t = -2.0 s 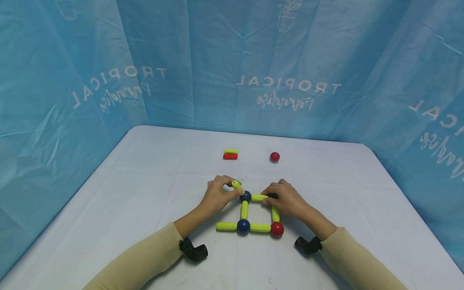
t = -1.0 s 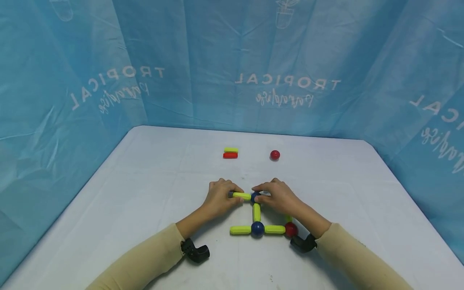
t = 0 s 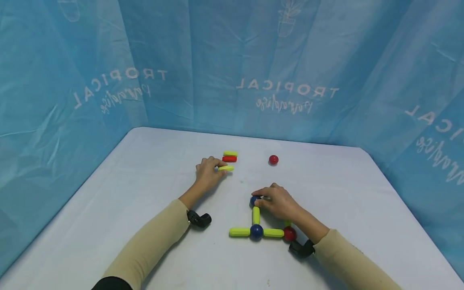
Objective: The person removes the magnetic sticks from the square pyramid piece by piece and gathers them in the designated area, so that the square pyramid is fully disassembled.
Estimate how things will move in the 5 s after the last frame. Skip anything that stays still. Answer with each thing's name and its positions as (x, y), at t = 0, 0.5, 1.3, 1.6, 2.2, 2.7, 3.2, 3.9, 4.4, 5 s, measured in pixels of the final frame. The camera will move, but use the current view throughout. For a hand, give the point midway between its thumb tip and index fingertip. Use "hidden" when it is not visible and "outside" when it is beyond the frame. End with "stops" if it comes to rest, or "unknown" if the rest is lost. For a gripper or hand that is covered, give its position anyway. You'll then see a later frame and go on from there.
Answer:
yellow magnetic stick: (226, 168) (229, 160) stops
yellow magnetic stick: (239, 232) (239, 232) (239, 232) (239, 232) (239, 232) (241, 231) (240, 231) (223, 209) (227, 169) (228, 162)
yellow magnetic stick: (288, 223) (288, 223) (288, 223) (288, 223) (288, 223) (288, 223) (288, 223) (290, 210) (288, 210) (282, 208)
left hand: (222, 168) (224, 160) (224, 159) (224, 159) (227, 167) (237, 225) (237, 232) (220, 209) (224, 169) (224, 161)
right hand: (248, 199) (248, 199) (253, 212) (250, 228) (250, 229) (249, 229) (249, 229) (250, 229) (250, 229) (245, 228)

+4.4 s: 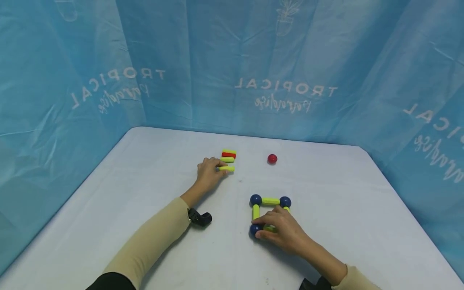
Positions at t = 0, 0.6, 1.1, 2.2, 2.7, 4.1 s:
yellow magnetic stick: (255, 213) (250, 211) (250, 212) (250, 212) (249, 211) (242, 205)
yellow magnetic stick: (270, 228) (265, 227) (267, 229) (265, 229) (266, 229) (278, 234)
blue magnetic ball: (256, 230) (250, 230) (251, 229) (249, 228) (249, 229) (229, 213)
left hand: (223, 169) (223, 161) (223, 161) (249, 228) (250, 229) (230, 212)
right hand: (249, 228) (244, 227) (264, 228) (263, 229) (263, 229) (271, 226)

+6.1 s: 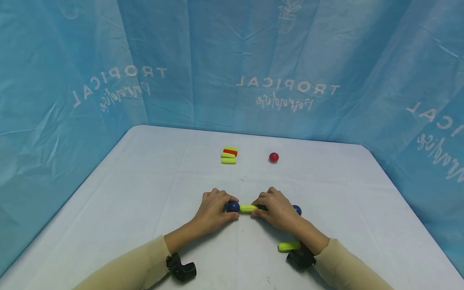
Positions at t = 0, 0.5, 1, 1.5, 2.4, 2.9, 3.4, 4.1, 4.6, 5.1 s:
yellow magnetic stick: (248, 209) (253, 209) (254, 209) (255, 209) (255, 210) (255, 209) (254, 209) (237, 199) (209, 153) (209, 148)
blue magnetic ball: (233, 208) (237, 179) (260, 156) (262, 157) (258, 164) stops
left hand: (233, 208) (234, 178) (254, 155) (256, 157) (252, 157) (245, 203) (251, 209) (234, 198) (206, 153) (204, 148)
right hand: (246, 210) (251, 210) (251, 210) (252, 209) (263, 209) stops

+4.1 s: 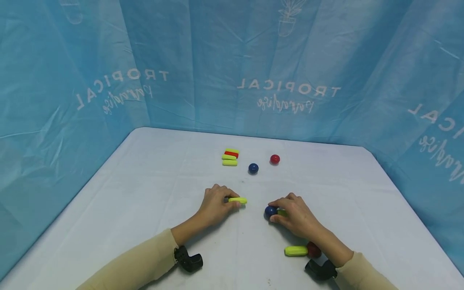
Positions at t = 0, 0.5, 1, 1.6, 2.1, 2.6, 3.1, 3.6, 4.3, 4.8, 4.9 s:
yellow magnetic stick: (238, 201) (210, 155) stops
yellow magnetic stick: (283, 213) (283, 213) (283, 212) (287, 213) (280, 213) (269, 215) (265, 215) (264, 216) (271, 213) (269, 216) (268, 217)
yellow magnetic stick: hidden hidden hidden (308, 236) (303, 233) (291, 234) (287, 235) (286, 236) (293, 234) stops
yellow magnetic stick: (296, 251) (296, 251) (296, 251) (296, 251) (291, 250) (279, 252) (275, 253) (276, 254) (282, 251) stops
blue magnetic ball: (270, 212) (270, 212) (271, 212) (271, 212) (265, 213) (253, 214) (250, 215) (248, 216) (243, 197) (266, 160) (264, 161)
blue magnetic ball: hidden hidden hidden (302, 215) (296, 213) (283, 214) (280, 215) (278, 216) (286, 214) (283, 215) (282, 215)
red magnetic ball: (314, 251) (314, 251) (314, 251) (314, 251) (309, 248) (297, 250) (293, 250) (293, 250) (300, 249) stops
left hand: (235, 200) (207, 155) (206, 150) (206, 151) (210, 151) (246, 210) (249, 215) (248, 216) (244, 196) (263, 159) (263, 159)
right hand: (264, 211) (264, 211) (265, 211) (285, 214) (279, 215) (267, 216) (264, 216) (261, 218) (269, 216) stops

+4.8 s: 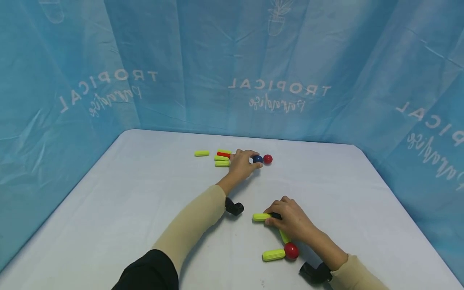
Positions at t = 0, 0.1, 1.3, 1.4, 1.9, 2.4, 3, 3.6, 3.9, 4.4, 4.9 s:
yellow magnetic stick: (262, 217) (261, 218) (261, 219) (261, 219) (261, 218) (261, 218) (259, 214) (247, 209) (234, 195) (202, 158) (202, 156)
yellow magnetic stick: (273, 255) (273, 255) (275, 255) (275, 256) (274, 255) (274, 255) (273, 257) (282, 259) stops
left hand: (255, 159) (255, 160) (250, 157) (246, 158) (250, 215) (253, 219) (253, 212) (244, 209) (231, 193) (200, 158) (198, 156)

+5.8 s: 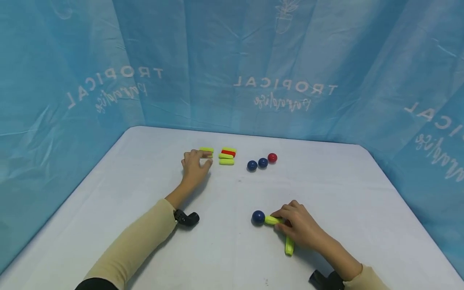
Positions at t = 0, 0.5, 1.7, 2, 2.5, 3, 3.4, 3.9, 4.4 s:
blue magnetic ball: (258, 217) (252, 218) (242, 193) (244, 157) (249, 153) (252, 156) stops
left hand: (208, 158) (251, 216) (242, 192) (242, 156) (246, 151) (248, 154) (248, 150) (258, 183) (268, 222)
right hand: (268, 221) (262, 218) (271, 219) (271, 220) (269, 220) (270, 219) (278, 217) stops

